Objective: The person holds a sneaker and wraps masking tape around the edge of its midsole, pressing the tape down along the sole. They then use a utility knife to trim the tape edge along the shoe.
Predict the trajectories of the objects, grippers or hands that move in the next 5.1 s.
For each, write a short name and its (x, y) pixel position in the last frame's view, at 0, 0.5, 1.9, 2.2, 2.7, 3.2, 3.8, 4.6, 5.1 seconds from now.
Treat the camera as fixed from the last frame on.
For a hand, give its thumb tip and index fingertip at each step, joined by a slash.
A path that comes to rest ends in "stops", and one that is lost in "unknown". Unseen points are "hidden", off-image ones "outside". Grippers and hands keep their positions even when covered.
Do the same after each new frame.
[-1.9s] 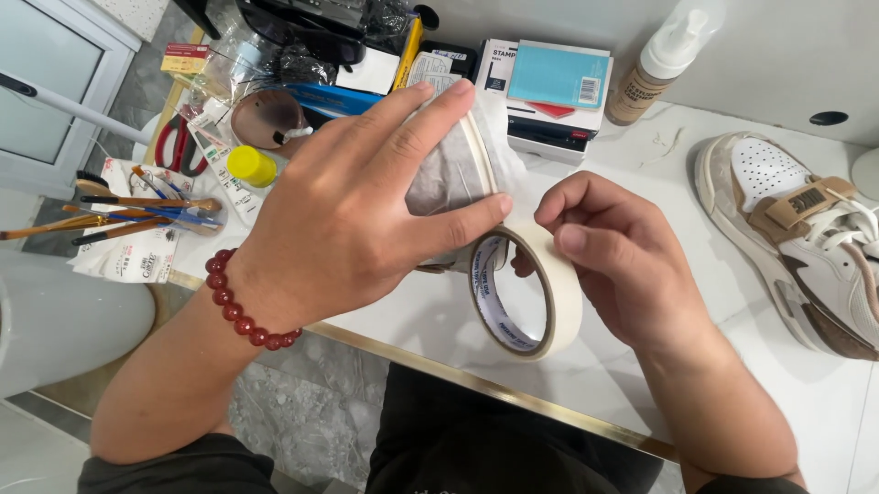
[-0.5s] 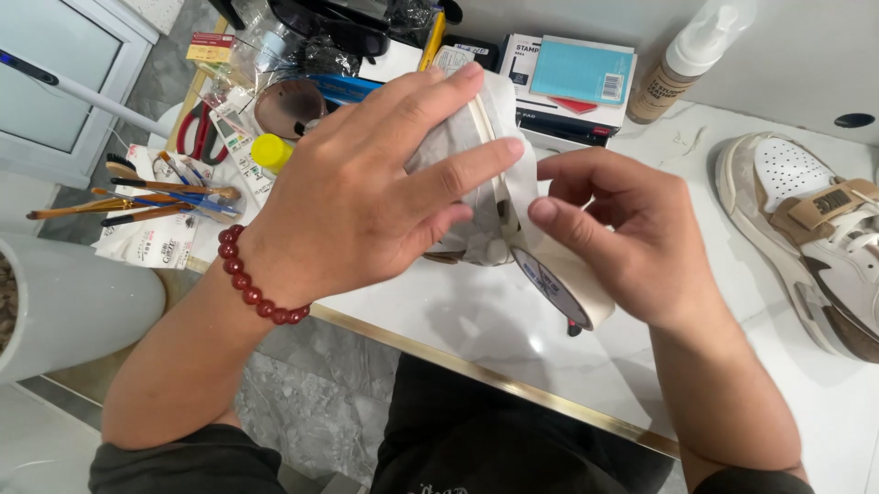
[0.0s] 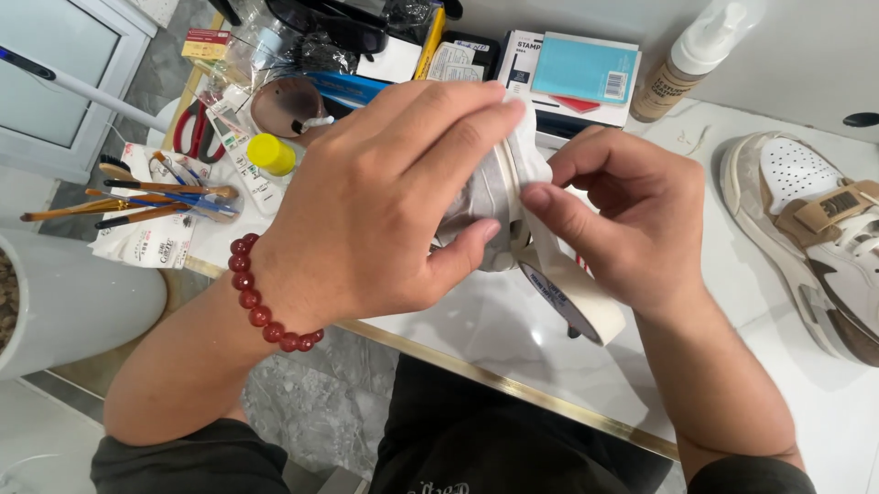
white and brown sneaker with masking tape: (481, 185) (488, 193) (495, 199) (497, 201) (497, 176) (502, 172) (495, 170) stops
roll of masking tape: (570, 295) (546, 315) (548, 314) (554, 305) (557, 304) (534, 302) (551, 302) (600, 285) (586, 281)
left hand: (482, 220)/(520, 116) (497, 243)/(512, 126) (548, 192)/(557, 108) (534, 129)/(556, 73) (538, 168)/(557, 98) (538, 194)/(538, 89) (522, 180)/(543, 66) (539, 153)/(532, 66) (535, 144)/(513, 80)
right hand: (533, 194)/(552, 192) (522, 234)/(563, 177) (538, 236)/(561, 214) (541, 217)/(566, 197) (541, 222)/(560, 219) (541, 220)/(563, 201) (540, 228)/(549, 215) (564, 203)/(565, 202) (570, 194)/(565, 196)

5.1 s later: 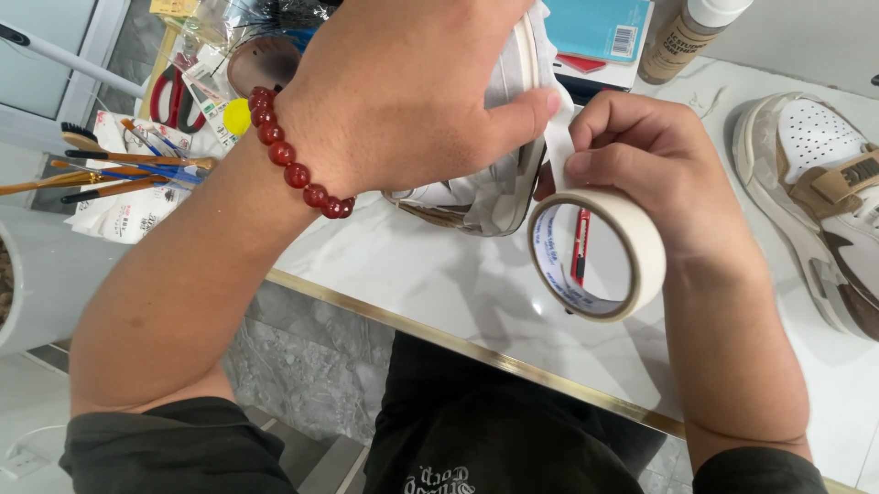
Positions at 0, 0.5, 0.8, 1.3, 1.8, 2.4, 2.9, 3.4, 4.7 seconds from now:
white and brown sneaker with masking tape: (492, 130) (487, 127) (484, 125) (462, 100) (450, 107) (450, 122) (438, 131) (444, 139) (430, 135)
roll of masking tape: (596, 254) (508, 252) (506, 253) (483, 196) (495, 196) (537, 243) (545, 222) (559, 218) (485, 235)
right hand: (580, 160)/(575, 161) (531, 160)/(536, 162) (525, 172)/(536, 166) (533, 215)/(558, 169) (482, 263)/(494, 243) (545, 270)/(549, 262) (522, 163)/(516, 128) (502, 128)/(512, 132) (495, 163)/(500, 153)

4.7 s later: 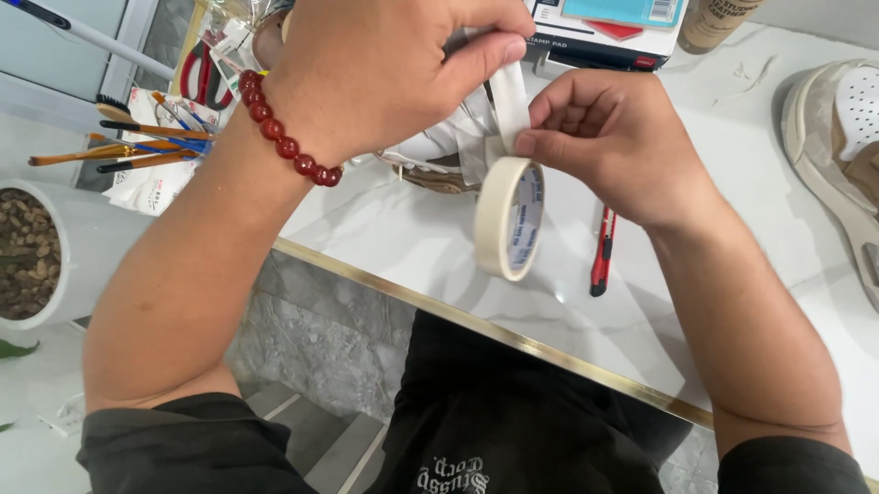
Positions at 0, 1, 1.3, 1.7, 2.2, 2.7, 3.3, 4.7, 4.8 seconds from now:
white and brown sneaker with masking tape: (456, 110) (454, 102) (416, 103) (401, 164) (564, 274) (588, 286) (588, 289) (606, 277) (636, 260)
roll of masking tape: (510, 218) (540, 202) (548, 180) (566, 215) (735, 349) (767, 333) (774, 353) (786, 372) (795, 368)
left hand: (510, 53)/(512, 40) (494, 82)/(484, 44) (455, 79)/(438, 41) (403, 174)/(399, 119) (522, 271)/(523, 236) (542, 267)/(549, 241) (542, 263)/(551, 240) (546, 247)/(550, 214) (591, 254)/(606, 216)
right hand: (524, 142)/(529, 131) (534, 196)/(556, 115) (531, 207)/(565, 136) (561, 256)/(567, 189) (722, 421)/(682, 348) (746, 377)/(685, 328) (776, 390)/(705, 341) (772, 410)/(704, 352) (774, 405)/(708, 347)

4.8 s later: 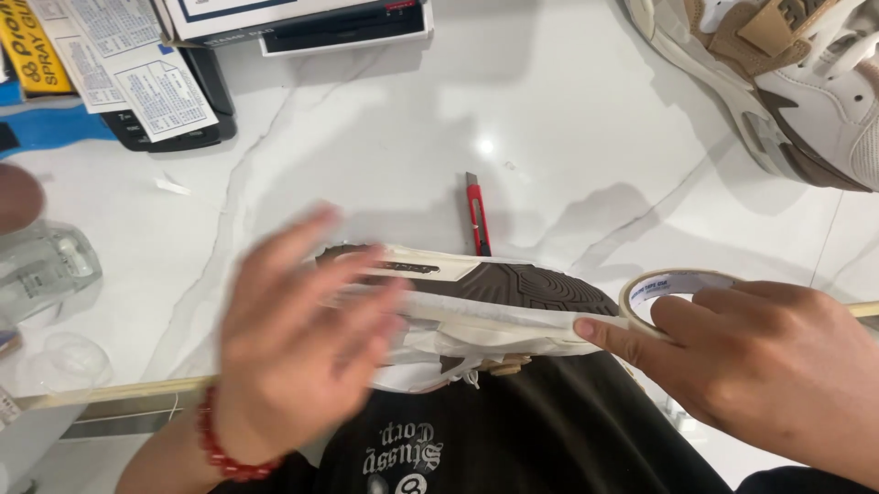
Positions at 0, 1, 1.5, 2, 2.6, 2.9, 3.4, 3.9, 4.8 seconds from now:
white and brown sneaker with masking tape: (460, 309) (470, 314) (483, 333) (463, 352) (461, 356) (457, 352) (455, 343) (453, 343) (435, 335)
roll of masking tape: (676, 302) (667, 320) (664, 335) (661, 357) (627, 320) (661, 343) (638, 360) (672, 445) (555, 478)
red utility knife: (477, 215) (477, 215) (477, 215) (477, 215) (477, 215) (477, 215) (477, 215) (504, 201) (562, 169)
left hand: (409, 321)/(399, 276) (555, 341)/(542, 310) (547, 339)/(544, 310) (560, 383)/(566, 355) (581, 403)/(575, 370) (632, 396)/(635, 371) (648, 379)/(654, 371) (646, 448)/(676, 443) (571, 446)/(561, 432)
right hand: (665, 346)/(587, 314) (635, 377)/(603, 337) (640, 386)/(607, 345) (654, 390)/(620, 316) (570, 316)/(507, 241) (628, 328)/(568, 303) (531, 279)/(479, 245) (516, 264)/(507, 258) (595, 203)/(598, 190)

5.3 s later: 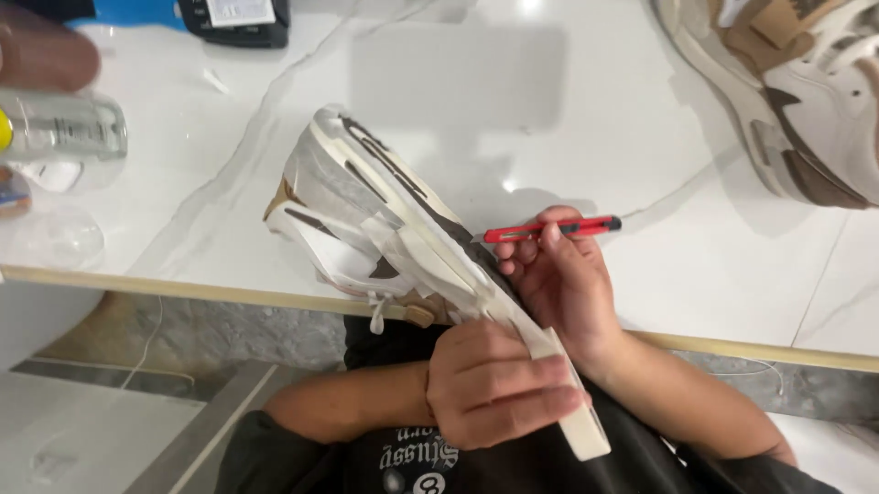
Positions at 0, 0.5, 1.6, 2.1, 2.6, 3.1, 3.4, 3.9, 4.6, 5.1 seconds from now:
white and brown sneaker with masking tape: (401, 240) (395, 242) (392, 256) (392, 249) (390, 243) (392, 246) (398, 243) (438, 257) stops
roll of masking tape: (574, 405) (575, 410) (518, 385) (456, 406) (453, 394) (443, 385) (412, 427) (437, 26) (563, 52) (566, 55)
red utility knife: (549, 229) (639, 242) (596, 258) (612, 279) (627, 304) (654, 303) (695, 293) (687, 178) (682, 158) (684, 164)
left hand: (577, 397)/(573, 389) (552, 367)/(572, 375) (518, 382)/(516, 383) (431, 401)/(449, 324) (447, 357)/(460, 307) (434, 319)/(456, 292) (394, 372)/(435, 327) outside/(409, 10) outside (561, 33)/(528, 1)
right hand: (554, 224)/(543, 221) (628, 236)/(612, 243) (553, 284)/(547, 282) (630, 270)/(568, 292) (628, 289)/(582, 305) (644, 276)/(607, 310) (756, 294)/(659, 291) (706, 166)/(673, 174) (703, 160)/(670, 159) (718, 176)/(682, 155)

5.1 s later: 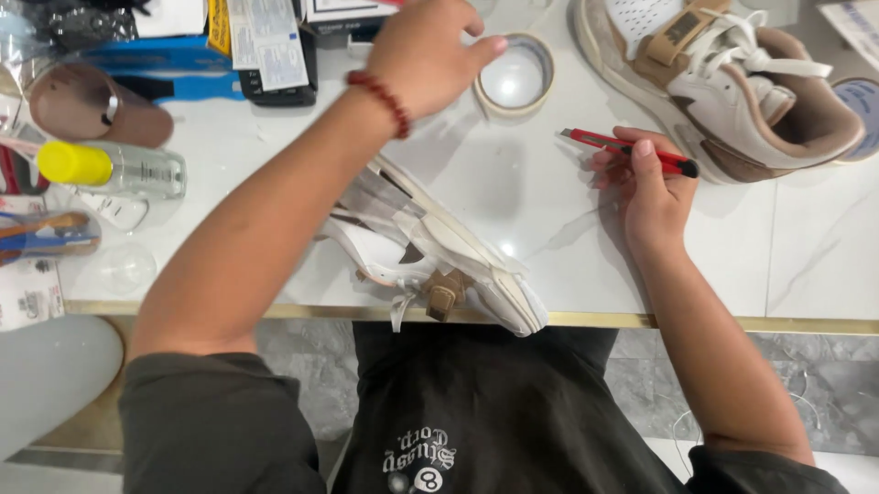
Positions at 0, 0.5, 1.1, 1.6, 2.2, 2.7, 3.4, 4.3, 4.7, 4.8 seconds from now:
white and brown sneaker with masking tape: (433, 250) (435, 242) (431, 259) (431, 262) (423, 261) (420, 257) (415, 259) stops
red utility knife: (629, 151) (604, 164) (603, 157) stops
left hand: (496, 47)/(471, 31) (353, 190)/(335, 134) (350, 220)/(323, 171) (473, 274)/(477, 245) (482, 254)/(478, 249) (488, 241)/(484, 234) (492, 246)/(488, 239) (479, 232)/(474, 231) (473, 227)/(468, 224) (471, 227)/(466, 225)
right hand: (644, 143)/(616, 135) (603, 195)/(578, 166) (516, 281)/(519, 249) (522, 260)/(520, 245) (514, 250)/(520, 239) (513, 246)/(516, 234) (513, 250)/(518, 236) (516, 259)/(519, 253) (509, 254)/(525, 251) (515, 247)/(518, 246)

